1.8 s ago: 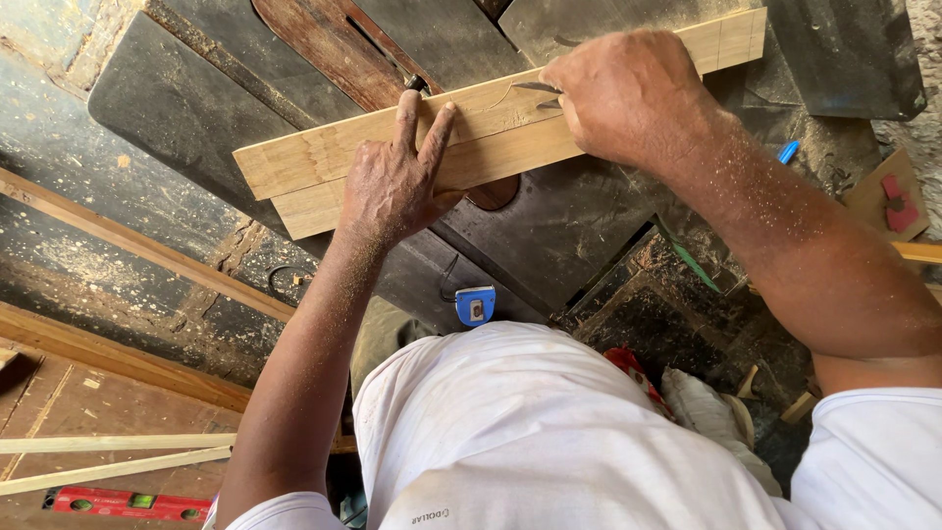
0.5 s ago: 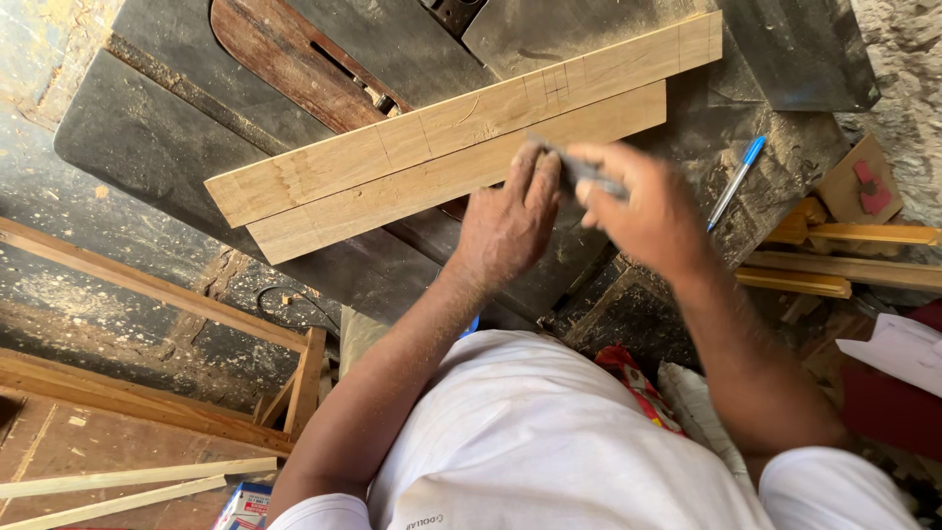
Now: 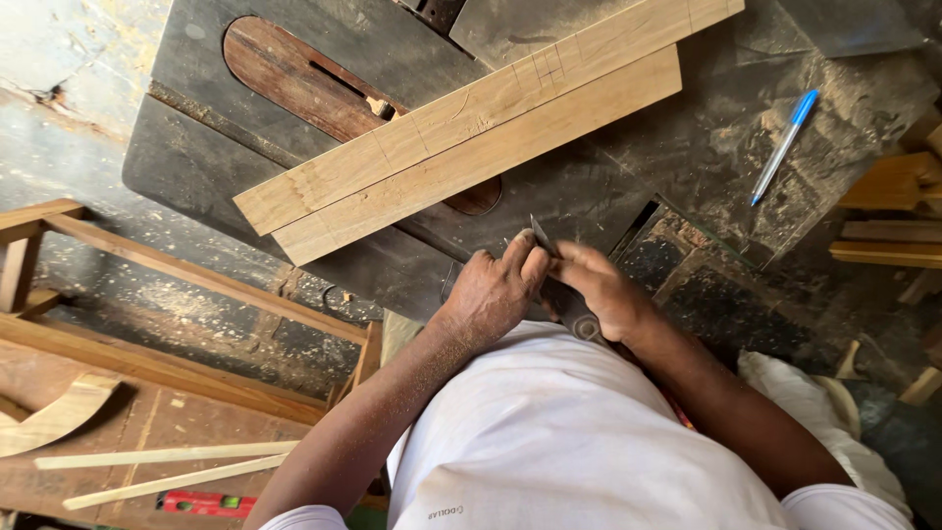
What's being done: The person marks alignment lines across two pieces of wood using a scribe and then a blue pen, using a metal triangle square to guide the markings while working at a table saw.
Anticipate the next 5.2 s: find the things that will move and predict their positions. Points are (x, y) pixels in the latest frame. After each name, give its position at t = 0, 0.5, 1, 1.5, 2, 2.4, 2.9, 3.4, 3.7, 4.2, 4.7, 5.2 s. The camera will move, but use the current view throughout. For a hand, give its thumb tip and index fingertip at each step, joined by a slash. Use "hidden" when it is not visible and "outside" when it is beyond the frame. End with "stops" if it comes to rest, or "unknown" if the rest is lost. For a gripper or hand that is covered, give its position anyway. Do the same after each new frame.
metal scribing divider: (559, 280) (554, 297) (556, 300) (565, 324) (601, 283) (595, 111) (526, 81) (568, 107) (572, 112) (497, 81) (511, 73) (507, 72)
left hand: (535, 276)/(538, 254) (548, 282)/(543, 268) (538, 289)/(537, 261) (537, 315)/(533, 296) (539, 287)/(548, 234) (487, 207)/(476, 178) (503, 171)/(484, 131) (578, 129)/(547, 50) (566, 111)/(550, 78) (496, 165)/(479, 136) (505, 122)/(493, 112) (503, 122)/(494, 118)
right hand: (553, 262)/(536, 268) (558, 276)/(534, 278) (555, 280)/(542, 290) (558, 306)/(536, 305) (593, 316)/(587, 276) (598, 116)/(588, 72) (543, 77)/(526, 56) (548, 106)/(542, 85) (549, 121)/(551, 99) (508, 84)/(498, 61) (502, 73)/(496, 52) (497, 71)/(491, 50)

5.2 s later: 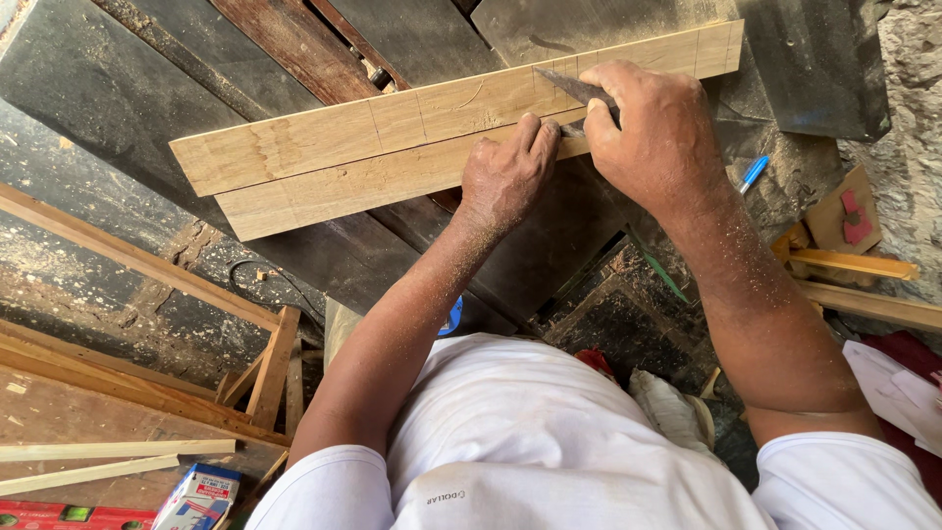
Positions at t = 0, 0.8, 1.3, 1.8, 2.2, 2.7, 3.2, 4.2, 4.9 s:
metal scribing divider: (587, 97) (546, 108) (539, 108) (560, 97) (586, 96) (589, 96) (560, 103) (534, 109) (538, 105)
left hand: (549, 139)/(543, 133) (537, 143)/(529, 146) (533, 143)/(526, 138) (535, 145)/(527, 142) (536, 145)/(531, 136) (538, 144)/(535, 136) (541, 144)/(531, 148) (534, 147)/(525, 140) (534, 145)/(527, 137)
right hand: (597, 100)/(593, 73) (571, 110)/(559, 88) (562, 107)/(549, 87) (574, 96)/(567, 76) (593, 99)/(588, 69) (597, 96)/(593, 68) (582, 106)/(570, 85) (554, 120)/(539, 87) (561, 105)/(547, 83)

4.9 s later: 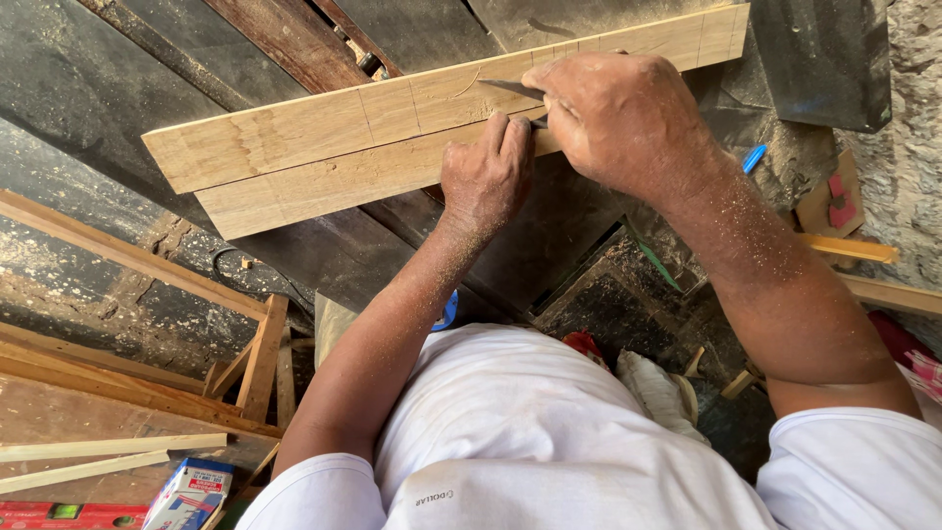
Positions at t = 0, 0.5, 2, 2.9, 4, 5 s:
metal scribing divider: (530, 96) (570, 84) (605, 126) (599, 103) (518, 100) (515, 94)
left hand: (525, 137)/(517, 128) (524, 135)/(518, 128) (579, 126)/(601, 48) (574, 95)/(572, 71) (517, 136)/(502, 105) (514, 133)/(507, 111)
right hand: (556, 97)/(540, 74) (586, 79)/(573, 57) (590, 131)/(611, 99) (576, 102)/(583, 78) (532, 110)/(527, 86) (529, 101)/(527, 77)

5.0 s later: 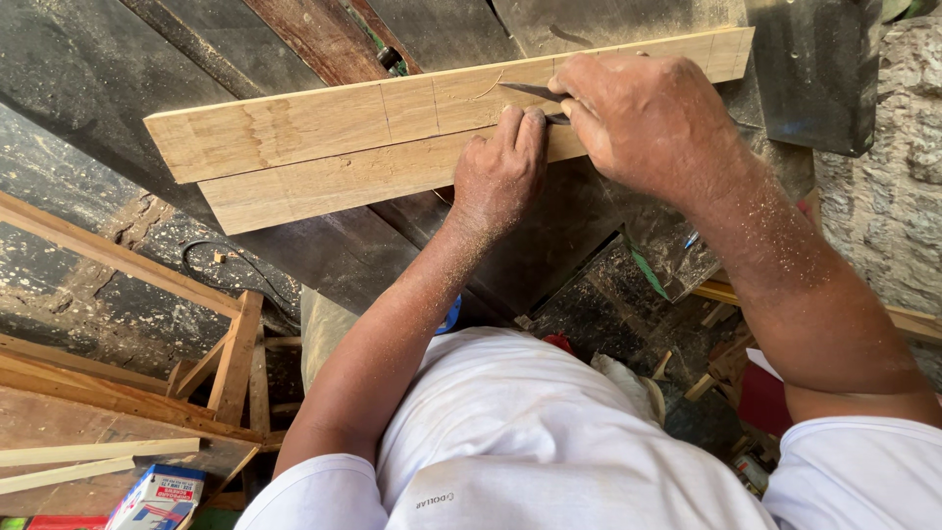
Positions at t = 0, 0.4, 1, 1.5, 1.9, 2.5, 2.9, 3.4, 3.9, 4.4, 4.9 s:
metal scribing divider: (548, 97) (579, 91) (608, 105) (613, 107) (612, 107) (557, 107) (553, 106) (547, 106) (558, 99) (573, 94) (598, 96)
left hand: (536, 136)/(533, 112) (538, 137)/(535, 109) (539, 143)/(541, 111) (540, 140)/(547, 111) (542, 140)/(549, 112) (542, 137)/(537, 125) (541, 138)/(537, 130) (539, 139)/(533, 133) (537, 141)/(531, 139) (499, 191)/(465, 84) (498, 175)/(454, 67)
right hand: (567, 107)/(569, 82) (592, 94)/(594, 72) (619, 106)/(626, 91) (626, 109)/(631, 93) (627, 105)/(631, 93) (586, 116)/(584, 91) (583, 123)/(574, 92) (578, 122)/(571, 92) (584, 101)/(582, 83) (590, 98)/(591, 84) (608, 95)/(612, 83)

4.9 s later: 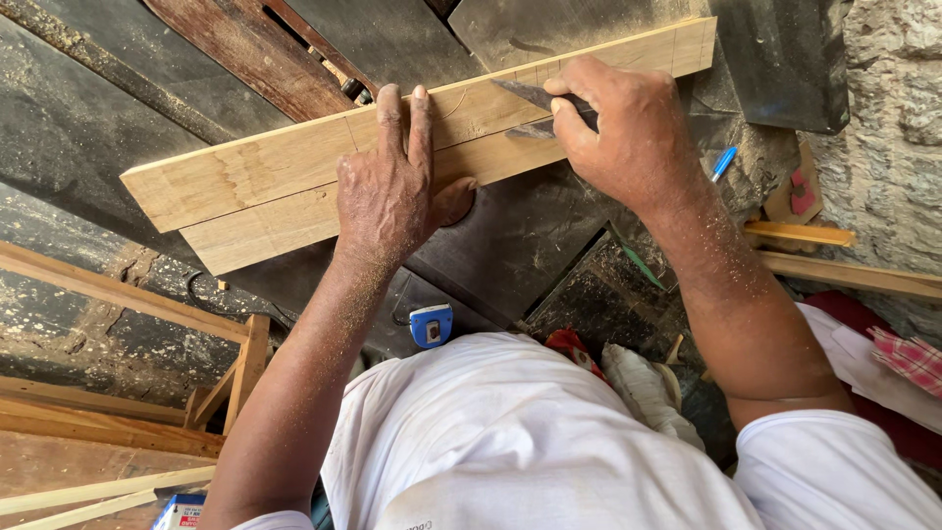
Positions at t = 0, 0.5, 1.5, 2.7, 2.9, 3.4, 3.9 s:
metal scribing divider: (548, 100) (570, 105) (539, 106) (512, 111) (512, 105) (508, 114) (511, 117)
right hand: (557, 99)/(559, 87) (577, 100)/(575, 85) (559, 104)/(559, 102) (544, 124)/(527, 99) (551, 116)/(533, 97) (539, 118)/(523, 109) (528, 127)/(521, 103)

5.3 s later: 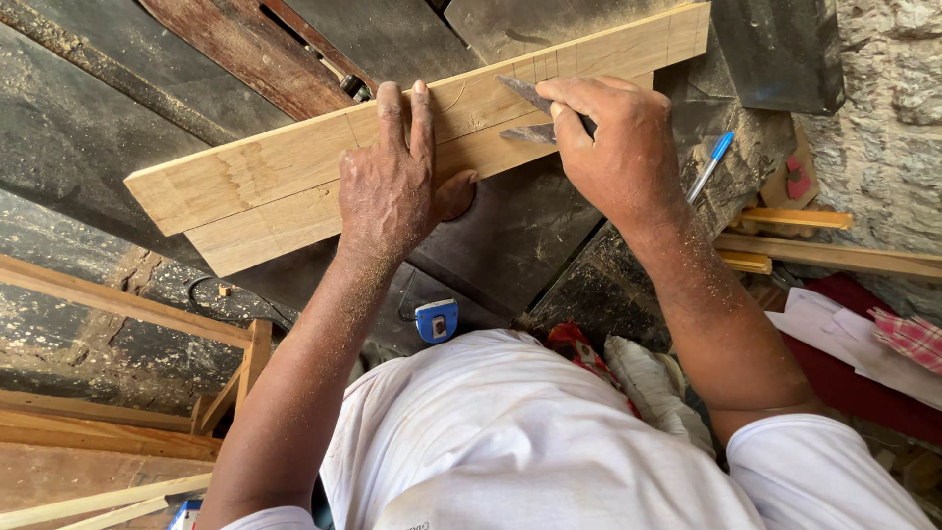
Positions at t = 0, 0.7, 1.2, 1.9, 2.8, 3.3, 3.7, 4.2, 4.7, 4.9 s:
metal scribing divider: (545, 105) (561, 98) (496, 107) (496, 106) (523, 103) (547, 108) (549, 95) (545, 106) (562, 105) (564, 105)
right hand: (559, 104)/(547, 83) (572, 101)/(563, 78) (526, 125)/(509, 104) (523, 122)/(509, 98) (544, 102)/(531, 86) (561, 105)/(552, 86) (568, 92)/(555, 79) (569, 104)/(556, 87) (575, 103)/(568, 82) (577, 106)/(571, 86)

